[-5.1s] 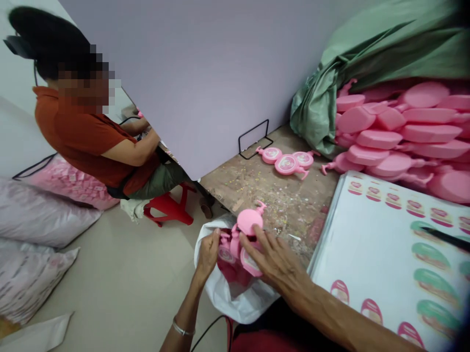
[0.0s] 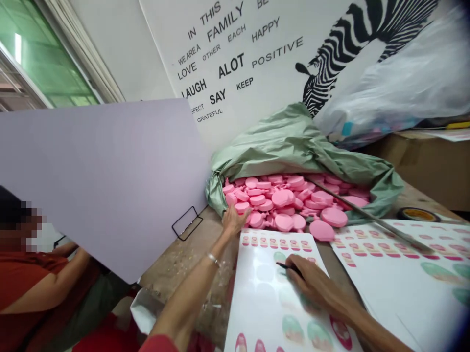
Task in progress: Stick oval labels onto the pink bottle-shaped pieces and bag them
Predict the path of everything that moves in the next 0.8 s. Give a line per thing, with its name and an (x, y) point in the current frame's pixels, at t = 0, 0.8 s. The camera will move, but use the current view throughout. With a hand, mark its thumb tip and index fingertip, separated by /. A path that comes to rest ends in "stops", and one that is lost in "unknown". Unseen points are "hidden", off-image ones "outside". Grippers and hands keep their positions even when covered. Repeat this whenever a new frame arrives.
black tweezers: (289, 268) (269, 244)
plain pink bottle-shaped piece: (242, 207) (256, 257)
left hand: (247, 213)/(236, 208) (261, 256)/(261, 245)
right hand: (290, 269)/(291, 274) (257, 245)/(269, 256)

